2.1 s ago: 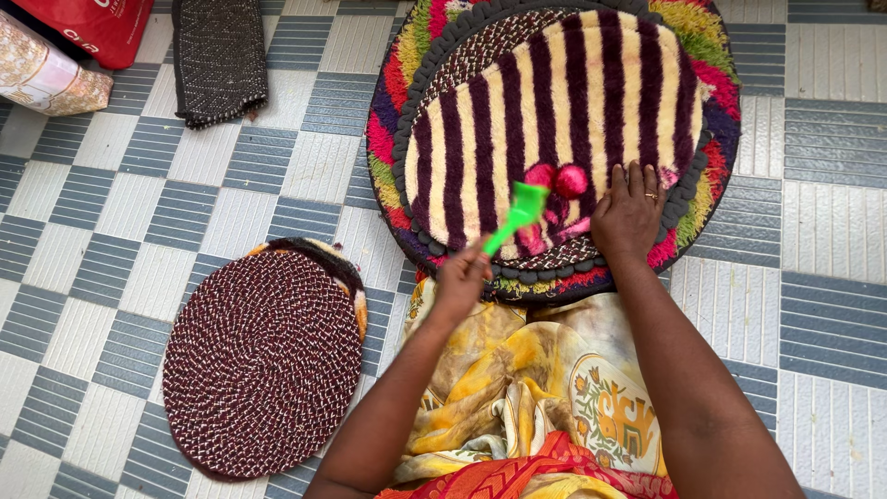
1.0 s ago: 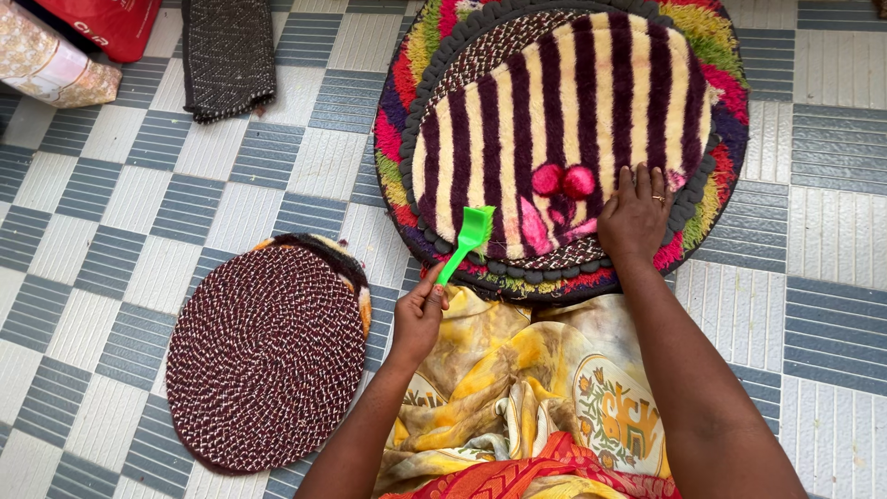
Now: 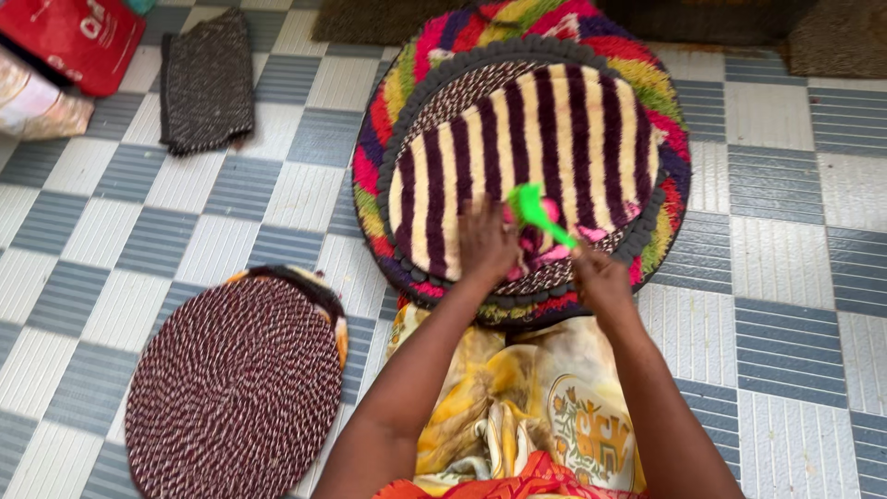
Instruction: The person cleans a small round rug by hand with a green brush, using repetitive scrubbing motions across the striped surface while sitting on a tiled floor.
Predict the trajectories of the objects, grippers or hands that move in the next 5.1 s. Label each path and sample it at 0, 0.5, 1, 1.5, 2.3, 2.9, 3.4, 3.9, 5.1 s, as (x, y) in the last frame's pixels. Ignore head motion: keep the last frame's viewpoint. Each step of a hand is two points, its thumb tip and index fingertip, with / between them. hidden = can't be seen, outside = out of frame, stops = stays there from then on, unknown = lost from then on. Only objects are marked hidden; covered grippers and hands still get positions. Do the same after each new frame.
green scrub brush: (539, 218) (584, 222) (644, 191) (592, 180) (567, 163) (495, 161) (501, 138) (516, 105) (574, 90)
left hand: (517, 221)/(501, 199) (496, 227)/(476, 197) (494, 221)/(473, 195) (479, 205)/(459, 181) stops
right hand: (574, 252)/(568, 261) (622, 255)/(621, 244) (662, 227)/(670, 214) (600, 222)/(603, 205) (576, 200)/(579, 186) (521, 196)/(521, 180) (529, 169)/(529, 156) (525, 144)/(529, 126) (584, 134)/(591, 119)

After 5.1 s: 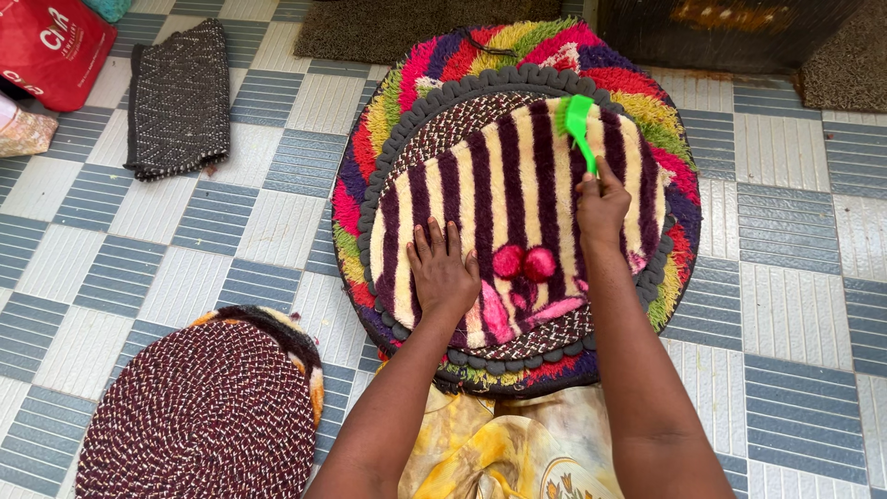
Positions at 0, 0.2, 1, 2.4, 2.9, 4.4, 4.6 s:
green scrub brush: (581, 132) (624, 142) (497, 180) (605, 172) (554, 208) (651, 223) (535, 250)
right hand: (590, 179)/(598, 163) (623, 183)/(635, 168) (522, 218)/(522, 201) (621, 218)/(628, 203) (581, 249)/(576, 239) (659, 273)/(666, 256) (567, 298)/(565, 279)

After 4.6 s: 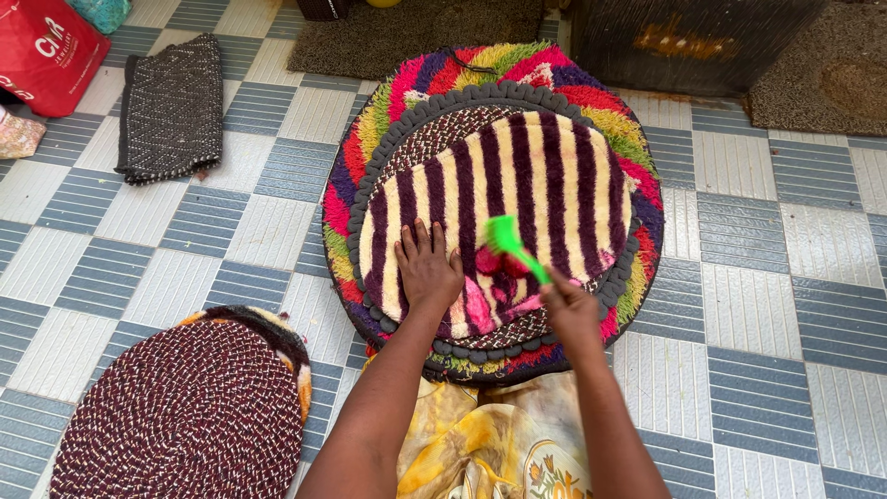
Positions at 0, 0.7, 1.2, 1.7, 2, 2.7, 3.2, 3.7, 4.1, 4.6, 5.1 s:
green scrub brush: (516, 247) (542, 260) (595, 253) (622, 251) (511, 277) (539, 296) (606, 277) (589, 250) (545, 245) (501, 231) (503, 211)
right hand: (545, 291)/(543, 274) (575, 301)/(575, 281) (618, 293)/(624, 278) (642, 301)/(647, 282) (546, 317)/(545, 297) (583, 338)/(583, 319) (631, 325)/(636, 306) (611, 297)/(616, 281) (562, 292)/(564, 274) (532, 270)/(531, 255) (529, 248)/(528, 232)

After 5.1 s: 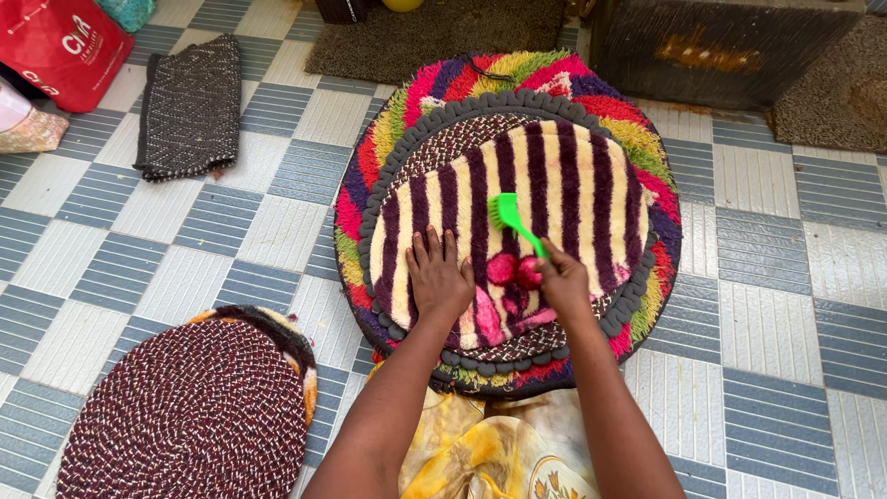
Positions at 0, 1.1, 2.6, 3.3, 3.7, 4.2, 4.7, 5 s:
green scrub brush: (516, 222) (554, 157) (654, 218) (599, 253) (598, 270) (614, 291) (540, 314) (539, 305)
right hand: (542, 260)/(540, 244) (556, 193)/(566, 178) (652, 255)/(665, 241) (629, 298)/(631, 281) (634, 319)/(635, 302) (646, 339)/(651, 320) (585, 358)/(583, 337) (574, 358)/(573, 336)

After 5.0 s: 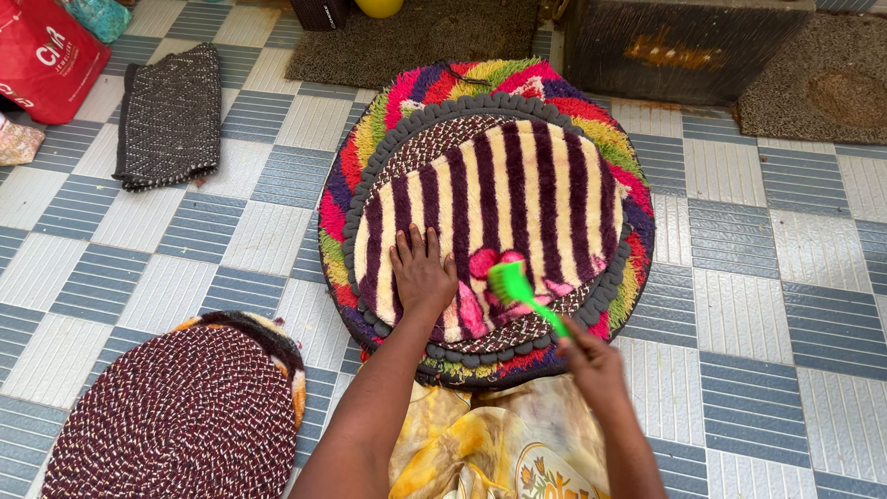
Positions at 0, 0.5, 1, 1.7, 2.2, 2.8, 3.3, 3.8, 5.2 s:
green scrub brush: (525, 295) (531, 298) (591, 275) (526, 259) (537, 256) (643, 253) (592, 230) (505, 222) (454, 186)
right hand: (560, 344)/(559, 324) (573, 341)/(573, 321) (621, 322)/(620, 304) (554, 306)/(555, 286) (564, 299)/(566, 280) (648, 294)/(658, 278) (605, 272)/(606, 266) (532, 262)/(530, 246) (484, 217)/(482, 203)

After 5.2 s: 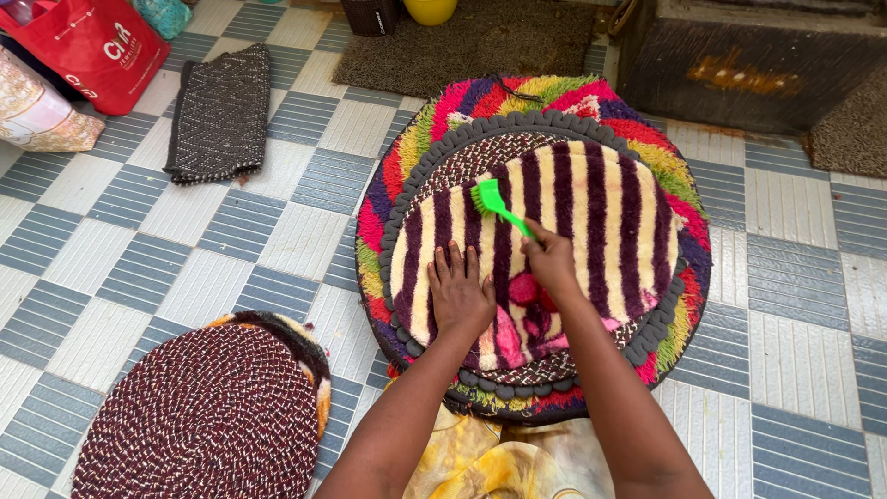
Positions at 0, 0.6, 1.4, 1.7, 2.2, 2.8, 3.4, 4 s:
green scrub brush: (500, 207) (569, 163) (653, 199) (698, 245) (683, 267) (637, 313) (574, 335) (653, 332)
right hand: (529, 241)/(528, 226) (578, 205)/(583, 189) (659, 245)/(668, 228) (693, 282)/(707, 267) (696, 319)/(704, 302) (667, 365)/(674, 347) (608, 388)/(609, 364) (671, 389)/(679, 366)

